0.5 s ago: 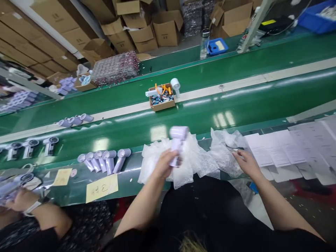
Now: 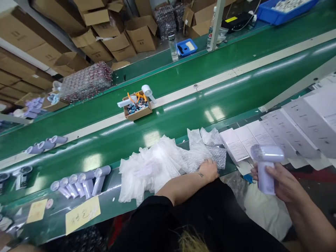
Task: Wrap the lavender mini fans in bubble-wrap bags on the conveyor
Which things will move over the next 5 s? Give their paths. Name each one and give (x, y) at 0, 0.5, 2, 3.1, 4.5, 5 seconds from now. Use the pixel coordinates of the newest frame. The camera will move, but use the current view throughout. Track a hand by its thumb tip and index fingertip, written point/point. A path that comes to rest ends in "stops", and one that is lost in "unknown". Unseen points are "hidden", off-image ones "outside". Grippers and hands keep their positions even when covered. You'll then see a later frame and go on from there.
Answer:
lavender mini fan: (266, 165) (226, 189) (238, 204) (237, 190) (223, 165) hidden
white product box: (234, 146) (234, 146) (234, 146) (234, 146) (226, 162) (206, 102)
clear bubble-wrap bag: (214, 158) (213, 159) (226, 181) (235, 187) (222, 161) hidden
left hand: (221, 175)/(214, 166) (211, 166)/(214, 166) (218, 185)/(221, 181) (228, 220)/(237, 169) (236, 189)/(231, 169) (92, 179)/(95, 178)
right hand: (264, 165)/(258, 159) (227, 190)/(219, 177) (231, 188)/(232, 188) (252, 191)/(249, 189) (221, 176)/(225, 163) unknown

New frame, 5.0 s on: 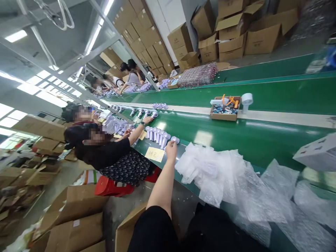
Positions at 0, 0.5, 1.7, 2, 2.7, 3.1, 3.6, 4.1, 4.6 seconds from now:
lavender mini fan: (174, 142) (177, 139) outside (335, 234) outside outside outside (295, 208) (331, 249)
white product box: outside outside outside outside outside outside outside outside (319, 239)
clear bubble-wrap bag: (277, 178) (277, 178) (272, 164) (286, 177) (293, 212) outside outside (285, 196) (318, 232)
left hand: (178, 142)/(178, 142) (180, 142)/(179, 144) (281, 193)/(280, 188) (286, 191)/(289, 193) outside outside outside (273, 191)/(267, 182) (296, 217)/(314, 218)

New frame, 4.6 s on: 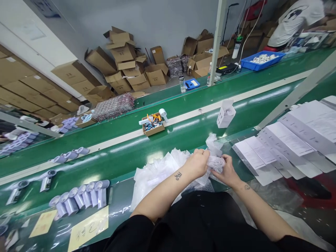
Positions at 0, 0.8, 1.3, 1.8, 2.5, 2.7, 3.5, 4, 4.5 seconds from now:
lavender mini fan: (214, 162) (213, 116) hidden hidden hidden hidden hidden hidden hidden
lavender mini fan: (102, 193) (102, 193) (103, 190) (147, 181) (219, 166) (217, 167) (222, 178) (218, 193) hidden
white product box: (220, 165) (209, 118) (199, 125) stops
clear bubble-wrap bag: (214, 143) (214, 143) (214, 143) (214, 142) (208, 160) (206, 160) (202, 171) (198, 179) (217, 185)
left hand: (206, 161)/(210, 156) (196, 137)/(200, 139) (110, 181)/(113, 183) unknown
right hand: (212, 170)/(215, 160) (212, 124)/(212, 113) unknown

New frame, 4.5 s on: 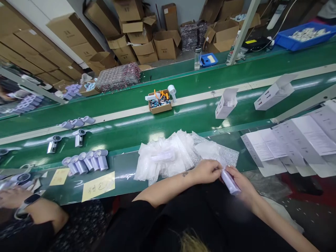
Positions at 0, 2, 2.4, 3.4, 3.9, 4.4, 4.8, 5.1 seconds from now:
lavender mini fan: hidden (121, 174) (121, 174) (126, 151) (128, 142) (249, 155) (239, 150) (237, 163)
white product box: (257, 146) (224, 155) (214, 147) (211, 117) (209, 105) stops
clear bubble-wrap bag: (221, 170) (207, 144) (202, 140) hidden hidden hidden hidden hidden
clear bubble-wrap bag: hidden hidden hidden (207, 143) (207, 143) (210, 141) (220, 137) (214, 136)
left hand: (219, 170)/(221, 170) (200, 137)/(195, 136) (202, 142)/(198, 138) unknown

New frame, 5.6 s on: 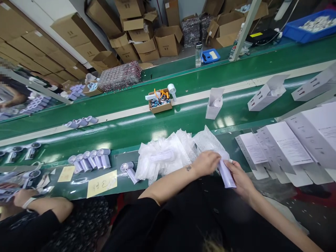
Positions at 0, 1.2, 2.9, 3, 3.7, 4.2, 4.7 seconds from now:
lavender mini fan: (225, 172) (212, 152) (192, 110) hidden hidden hidden hidden
lavender mini fan: (130, 172) (130, 172) (126, 172) (122, 169) (267, 177) (237, 181) (232, 176)
white product box: (252, 148) (237, 148) (192, 110) (217, 101) stops
clear bubble-wrap bag: (222, 160) (222, 160) (222, 160) (222, 160) (225, 160) (225, 153) (222, 158)
left hand: (221, 165)/(223, 165) (198, 139)/(195, 143) (129, 174)/(130, 177) (128, 169)/(131, 172) (232, 180)/(228, 171) (218, 158)/(222, 153) (220, 156)/(220, 160)
right hand: (224, 162)/(228, 160) (241, 157)/(243, 162) (198, 114)/(200, 109) (202, 117)/(204, 113) (270, 173)/(270, 169) (234, 171)/(232, 168) (231, 169)/(229, 167)

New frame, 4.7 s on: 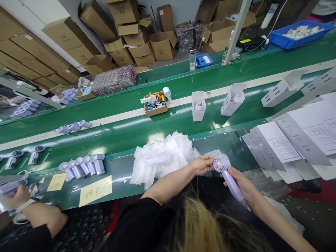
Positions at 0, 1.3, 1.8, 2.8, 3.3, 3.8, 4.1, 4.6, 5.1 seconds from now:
lavender mini fan: (227, 176) (221, 161) (198, 140) (229, 150) (196, 115) hidden hidden hidden hidden
lavender mini fan: hidden hidden hidden hidden (107, 189) (113, 181) (176, 153) (236, 177) (228, 175)
white product box: (255, 148) (255, 148) (240, 153) (228, 147) (197, 113) (196, 108) stops
clear bubble-wrap bag: (217, 160) (221, 161) (196, 136) hidden hidden hidden hidden hidden hidden
clear bubble-wrap bag: hidden hidden hidden hidden (199, 170) (199, 170) (199, 170) (201, 165) (208, 152)
left hand: (216, 158)/(215, 161) (219, 157)/(217, 157) (188, 134)/(187, 134) (231, 166)/(228, 153) (134, 157)/(140, 156) (122, 180)/(119, 183) (174, 159)/(173, 157) (200, 177)/(203, 176) (213, 162)/(215, 162)
right hand: (226, 170)/(224, 168) (261, 165)/(267, 166) (237, 165)/(243, 165) (225, 162)/(228, 154) (198, 121)/(200, 111) unknown

